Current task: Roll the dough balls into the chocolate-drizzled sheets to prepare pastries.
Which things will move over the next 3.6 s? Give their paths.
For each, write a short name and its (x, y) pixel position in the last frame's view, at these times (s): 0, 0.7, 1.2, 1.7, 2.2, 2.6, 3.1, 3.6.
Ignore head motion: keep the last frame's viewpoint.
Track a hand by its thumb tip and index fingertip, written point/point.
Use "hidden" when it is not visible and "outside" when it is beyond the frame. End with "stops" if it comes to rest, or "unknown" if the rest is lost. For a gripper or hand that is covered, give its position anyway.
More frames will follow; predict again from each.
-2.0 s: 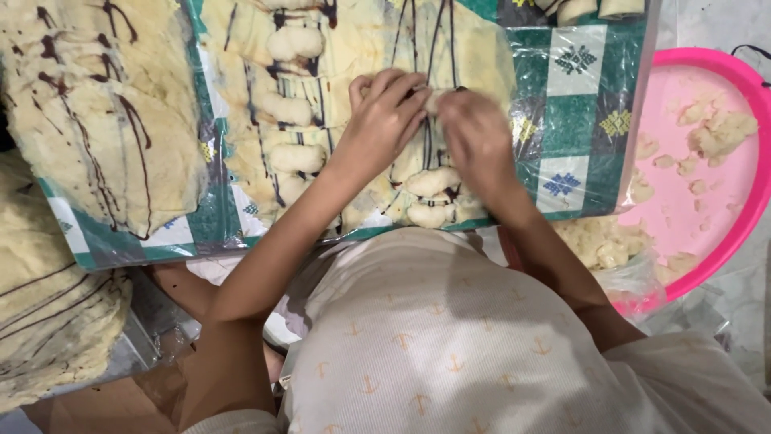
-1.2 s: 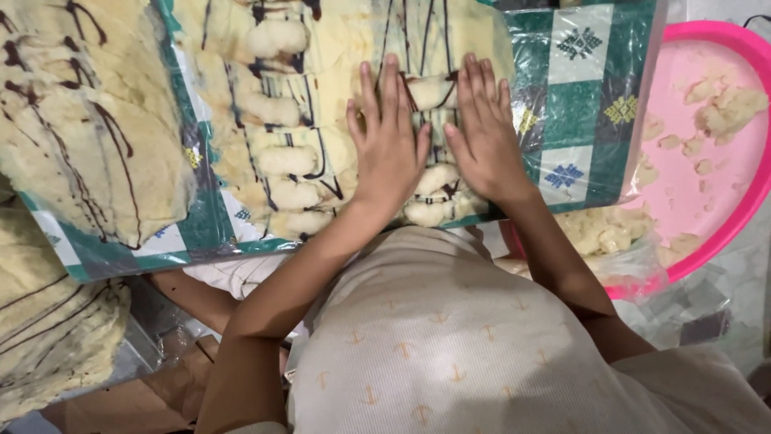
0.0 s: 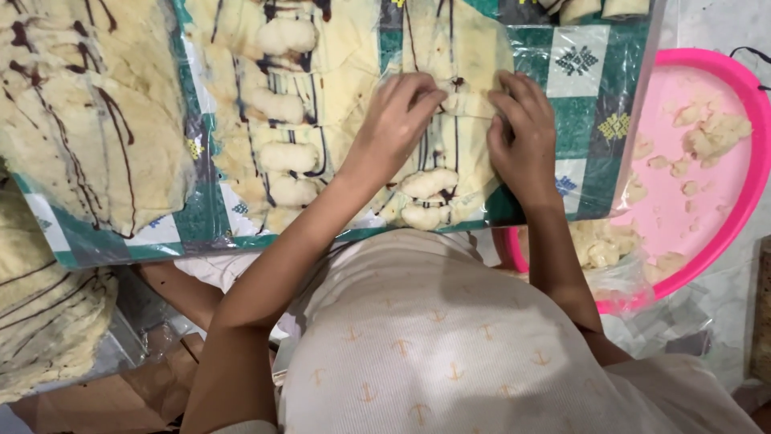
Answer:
chocolate-drizzled pastry sheet with dough filling: (451, 75) (451, 69) (438, 59) (433, 56) (432, 46) outside outside (457, 4)
left hand: (435, 106)/(440, 92) (428, 99)/(435, 63) (419, 79)/(423, 33) (412, 81)/(420, 36) (419, 87)/(424, 55) outside outside (463, 10)/outside
right hand: (501, 113)/(489, 95) (501, 103)/(496, 96) (418, 134)/(418, 124) (454, 58)/(446, 39) (441, 79)/(445, 41) outside outside outside

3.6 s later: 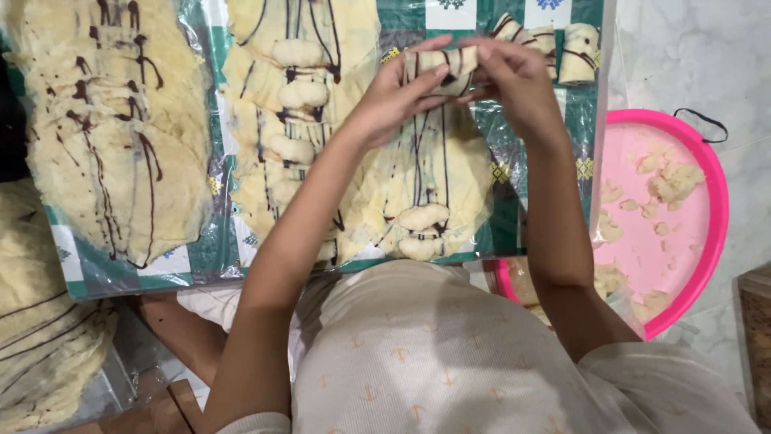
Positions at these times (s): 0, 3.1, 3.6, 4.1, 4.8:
chocolate-drizzled pastry sheet with dough filling: (426, 171) (426, 171) (434, 156) (443, 172) (437, 176)
left hand: (446, 73)/(450, 40) (337, 209)/(328, 166) (428, 234)/(450, 183) (431, 223)/(453, 187) (432, 227)/(445, 188)

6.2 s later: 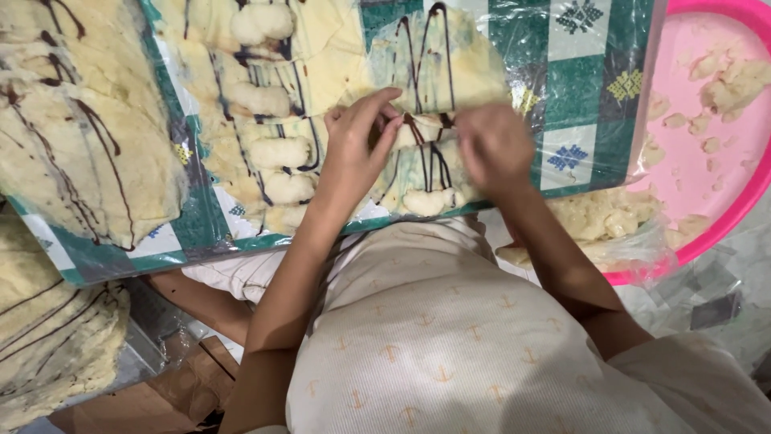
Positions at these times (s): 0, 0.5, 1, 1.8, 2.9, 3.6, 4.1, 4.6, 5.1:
chocolate-drizzled pastry sheet with dough filling: (430, 102) (430, 87) (430, 98) (427, 93) (442, 86) (427, 75) (421, 88) (415, 75) (412, 61)
left hand: (400, 122)/(401, 91) (402, 151)/(405, 114) (418, 157)/(399, 105) (383, 145)/(378, 103) (431, 133)/(427, 115) (419, 97)/(400, 50) (412, 111)/(422, 99) (395, 92)/(386, 37) (404, 93)/(407, 64)
right hand: (453, 131)/(452, 115) (399, 177)/(404, 113) (435, 155)/(448, 99) (482, 136)/(499, 77) (502, 121)/(494, 109) (400, 152)/(398, 139) (430, 141)/(431, 107) (446, 77)/(439, 52) (423, 97)/(424, 63)

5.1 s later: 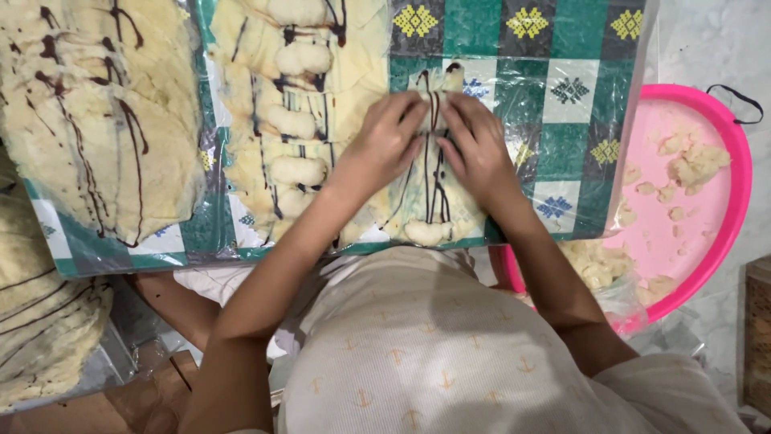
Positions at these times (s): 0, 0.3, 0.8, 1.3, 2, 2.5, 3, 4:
chocolate-drizzled pastry sheet with dough filling: (434, 106) (442, 73) (452, 45) (447, 68) hidden hidden hidden hidden
chocolate-drizzled pastry sheet with dough filling: (429, 195) (429, 195) (429, 195) (429, 195) (429, 195) (447, 184) (450, 174) (453, 173)
left hand: (422, 132)/(428, 108) (420, 70)/(434, 44) (437, 59)/(446, 34) (444, 73)/(451, 42) (418, 171)/(435, 82) (436, 232)/(467, 192) (418, 186)/(431, 171) (389, 207)/(398, 202)
right hand: (438, 137)/(444, 108) (453, 75)/(459, 45) (462, 56)/(460, 30) (475, 56)/(467, 48) (523, 154)/(531, 144) (471, 204)/(485, 179) (408, 242)/(417, 200) (451, 235)/(486, 199)

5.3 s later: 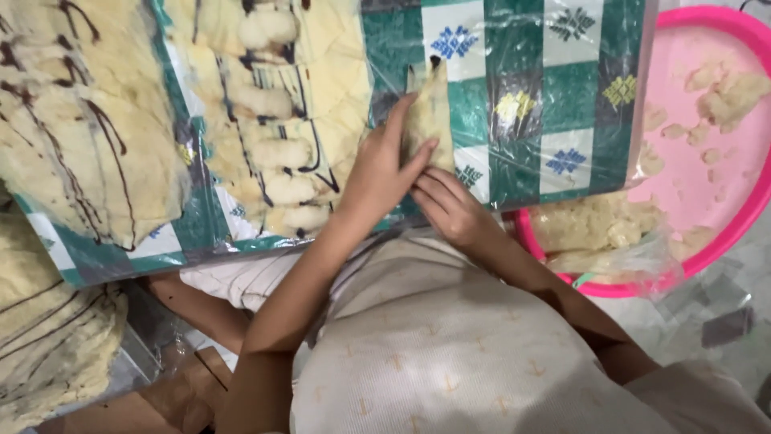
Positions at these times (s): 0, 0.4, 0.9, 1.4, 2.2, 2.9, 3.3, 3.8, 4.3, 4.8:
chocolate-drizzled pastry sheet with dough filling: (431, 130) (433, 130) (435, 127) (442, 127) (437, 124) (434, 126) (437, 129) (436, 111) (432, 106) (433, 70)
left hand: (435, 140)/(418, 91) (423, 130)/(424, 97) (425, 112)/(434, 84) (434, 110)/(448, 80) (429, 115)/(424, 92) (430, 180)/(430, 151) (421, 173)/(430, 141) (414, 137)/(413, 88) (424, 139)/(425, 115) (418, 92)/(427, 52)
right hand: (413, 199)/(410, 189) (426, 180)/(430, 170) (419, 178)/(422, 169) (427, 182)/(431, 166) (456, 77)/(445, 60) (460, 61)/(456, 44) (439, 190)/(435, 142) (453, 127)/(465, 79) (432, 146)/(434, 114) (443, 75)/(440, 54)

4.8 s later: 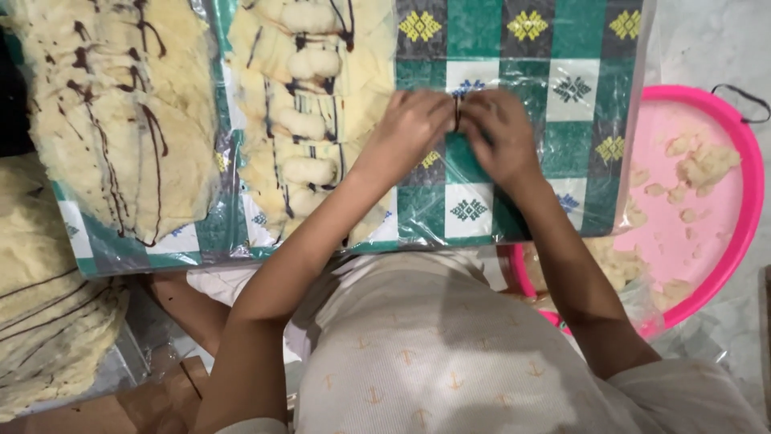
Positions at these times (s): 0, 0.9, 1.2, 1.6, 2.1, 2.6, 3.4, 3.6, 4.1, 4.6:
chocolate-drizzled pastry sheet with dough filling: (457, 115) outside hidden hidden hidden hidden hidden hidden hidden hidden
left hand: (441, 131)/(453, 99) outside (302, 44)/outside outside outside outside outside outside outside outside
right hand: (466, 120)/(465, 102) (334, 50)/(329, 2) (327, 27)/outside (310, 15)/outside (265, 13)/outside outside (370, 12)/(364, 0) outside (303, 9)/outside outside

